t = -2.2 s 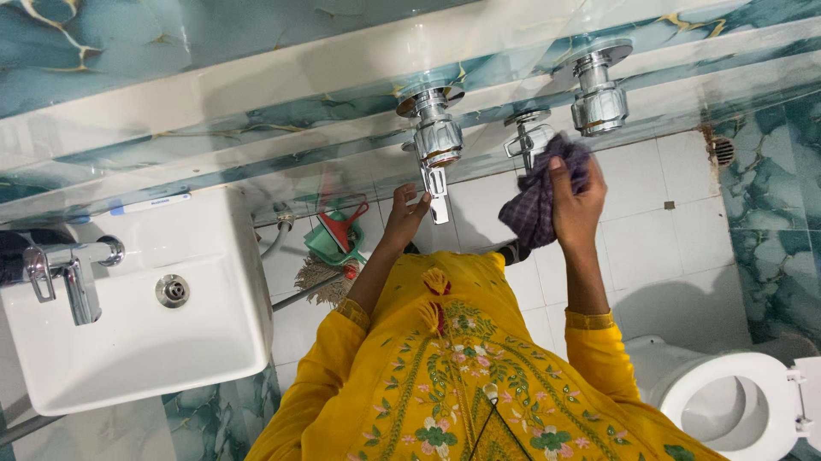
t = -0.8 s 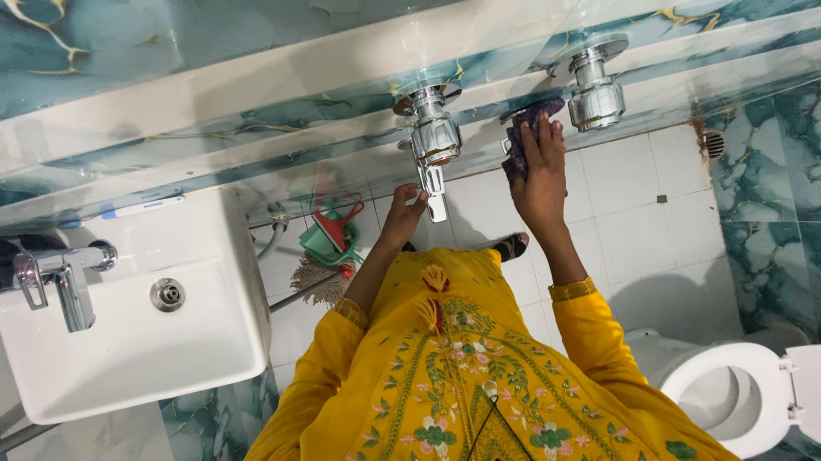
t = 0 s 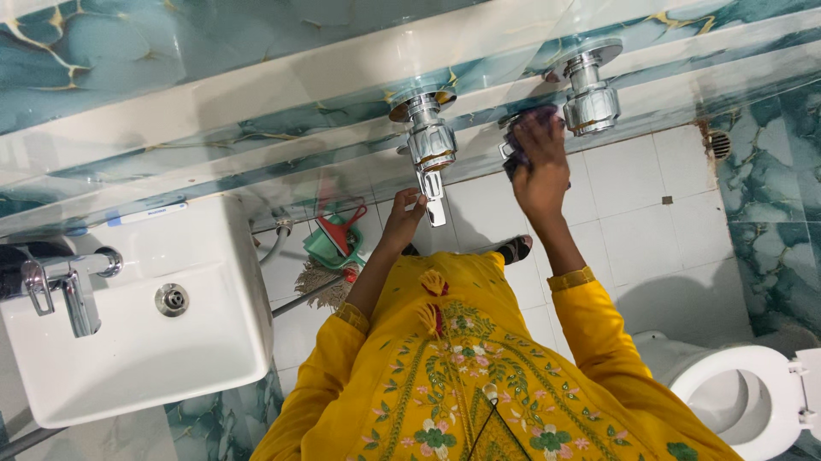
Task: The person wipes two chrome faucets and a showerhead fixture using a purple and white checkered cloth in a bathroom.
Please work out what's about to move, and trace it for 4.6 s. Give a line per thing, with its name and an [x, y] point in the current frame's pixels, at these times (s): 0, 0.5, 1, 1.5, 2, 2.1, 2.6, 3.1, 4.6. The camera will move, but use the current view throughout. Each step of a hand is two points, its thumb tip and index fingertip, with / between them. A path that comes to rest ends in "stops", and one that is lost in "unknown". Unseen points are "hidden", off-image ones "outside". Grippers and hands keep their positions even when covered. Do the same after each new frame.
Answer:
purple checkered cloth: [523, 136] [526, 137] [525, 136] [528, 142] [548, 175] [555, 178] [555, 197] [545, 202] [547, 203]
right hand: [534, 159]/[525, 128] [534, 158]/[536, 122] [526, 154]/[513, 127] [547, 143]/[537, 114] [557, 155]/[551, 152] [560, 156]/[545, 154] [545, 173]/[523, 174] [552, 184]/[543, 185] [555, 145]/[525, 161]

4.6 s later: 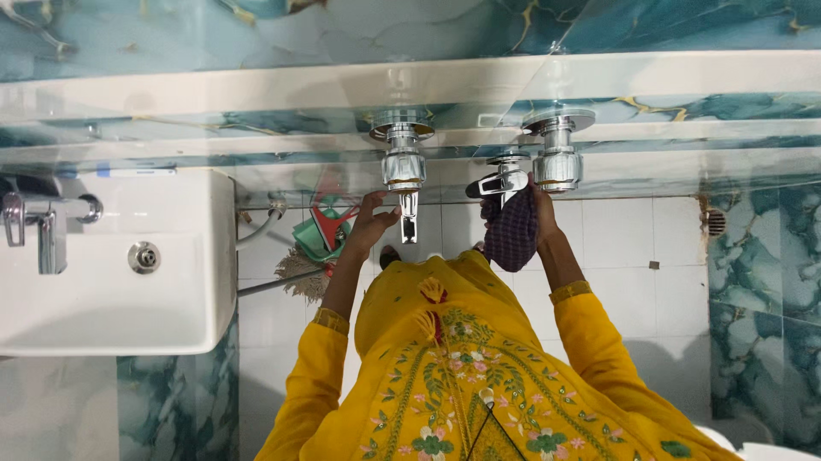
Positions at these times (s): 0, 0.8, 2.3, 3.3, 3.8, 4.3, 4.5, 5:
purple checkered cloth: [511, 230] [478, 212] [434, 169] [423, 164] [395, 143] [442, 159] [450, 158] [474, 169]
left hand: [398, 209]/[382, 193] [362, 199]/[369, 197] [345, 212]/[353, 208] [348, 211]/[354, 209] [345, 212]/[352, 209] [346, 210]/[347, 203] [366, 217]/[345, 204] [377, 227]/[364, 199]
right hand: [529, 179]/[500, 186] [483, 200]/[484, 186] [437, 183]/[425, 170] [424, 173]/[416, 157] [409, 165]/[396, 145] [449, 140]/[448, 118] [479, 149]/[488, 118] [500, 145]/[500, 128]

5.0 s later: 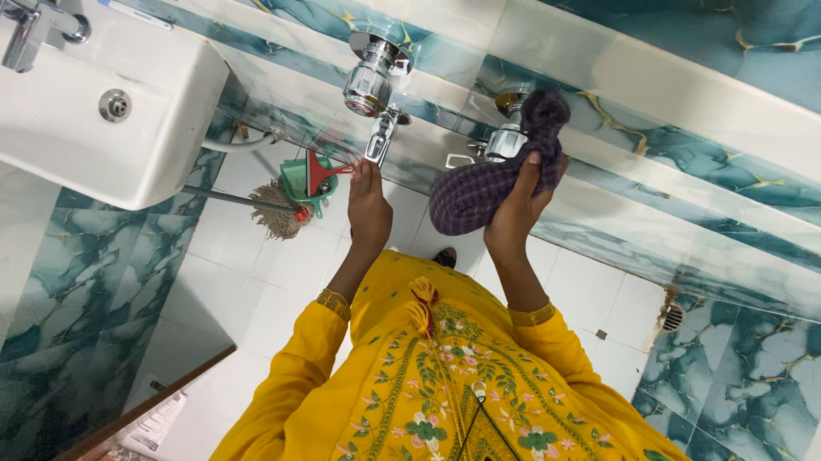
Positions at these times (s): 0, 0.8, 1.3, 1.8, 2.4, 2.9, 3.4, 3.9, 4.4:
purple checkered cloth: [498, 173] [456, 178] [456, 201] [457, 184] [455, 180] [468, 202] [426, 213] [456, 212] [449, 230]
left hand: [373, 196]/[372, 163] [447, 223]/[443, 186] [450, 243]/[442, 200] [446, 207]/[443, 171] [445, 190]/[438, 175] [458, 213]/[452, 189] [426, 220]/[419, 207] [451, 216]/[440, 194] [443, 227]/[427, 206]
right hand: [534, 159]/[536, 145] [454, 211]/[460, 190] [449, 217]/[459, 201] [447, 180]/[459, 169] [446, 188]/[462, 170] [474, 206]/[485, 193] [425, 223]/[443, 199] [469, 207]/[463, 199] [458, 219]/[463, 214]

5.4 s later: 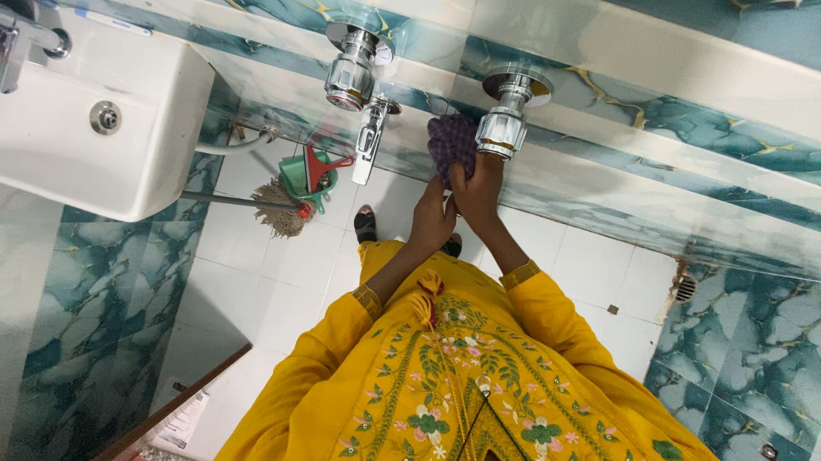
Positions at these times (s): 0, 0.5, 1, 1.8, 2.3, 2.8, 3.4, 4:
purple checkered cloth: [452, 145] [546, 178] [490, 145] [488, 121] [482, 128] [466, 119] [525, 98] [501, 119]
left hand: [454, 199]/[448, 176] [463, 176]/[458, 156] [446, 155]/[443, 149] [454, 191]/[451, 176] [456, 195]/[451, 172] stops
right hand: [457, 163]/[468, 151] [563, 191]/[569, 163] [486, 167]/[507, 131] [493, 133]/[499, 98] [493, 146]/[501, 108] [474, 147]/[482, 120] [525, 133]/[532, 99] [462, 152]/[461, 145]

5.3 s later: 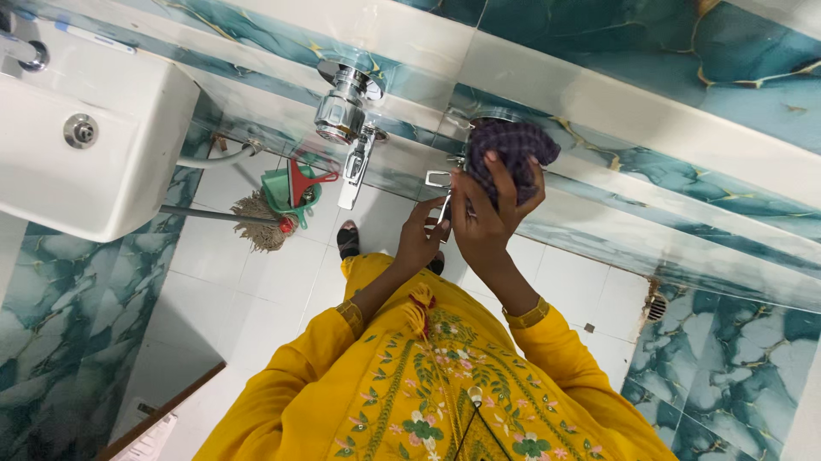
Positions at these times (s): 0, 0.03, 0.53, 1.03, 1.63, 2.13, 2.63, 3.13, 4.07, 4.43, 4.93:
purple checkered cloth: [508, 154] [506, 150] [524, 155] [547, 185] [597, 225] [478, 159] [531, 153] [468, 158] [491, 148] [453, 221] [434, 181]
left hand: [447, 222]/[443, 198] [446, 222]/[444, 198] [454, 226]/[451, 198] [481, 238]/[475, 200] [462, 244]/[473, 227] [457, 250]/[465, 232] [455, 243]/[459, 235] [452, 242]/[459, 233] [452, 246]/[459, 235] [439, 249]/[447, 235] [424, 232]/[421, 215]
right hand: [458, 176]/[465, 171] [458, 175]/[462, 171] [478, 170]/[472, 175] [525, 181]/[546, 185] [593, 257]/[648, 246] [434, 181]/[457, 159] [465, 168]/[492, 158] [428, 178]/[440, 175] [471, 173]/[496, 158] [457, 210]/[470, 200] [427, 210]/[428, 178]

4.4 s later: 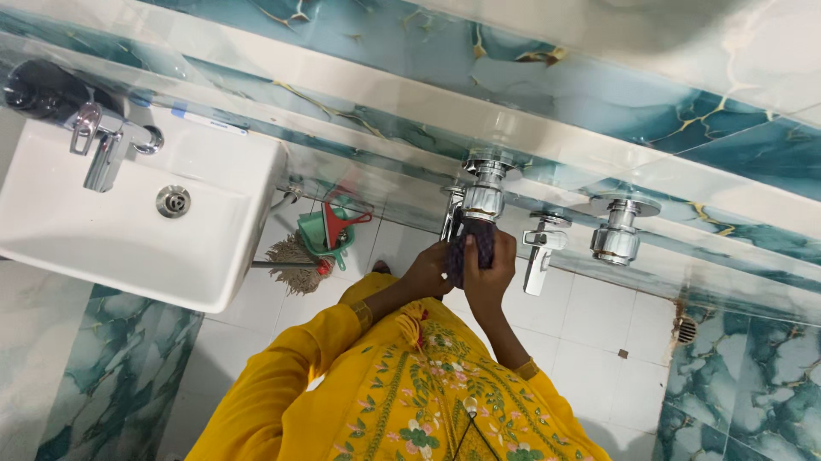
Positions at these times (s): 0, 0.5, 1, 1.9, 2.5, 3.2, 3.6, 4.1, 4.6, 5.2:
purple checkered cloth: [471, 247] [452, 210] [450, 222] [471, 246] [461, 279] [460, 236] [438, 240] [450, 242] [448, 249] [469, 243]
left hand: [459, 275]/[466, 262] [444, 259]/[441, 242] [446, 267]/[446, 245] [448, 262]/[451, 235] [453, 268]/[454, 238] [442, 264]/[446, 241] [437, 271]/[439, 261] [441, 269]/[447, 256] [445, 268]/[446, 264] [449, 292]/[452, 272]
right hand: [474, 236]/[487, 227] [446, 237]/[446, 206] [443, 247]/[443, 225] [474, 230]/[479, 222] [472, 236]/[454, 236] [448, 261]/[454, 239] [437, 262]/[440, 235] [449, 255]/[458, 229] [447, 261]/[452, 242] [470, 252]/[487, 228]

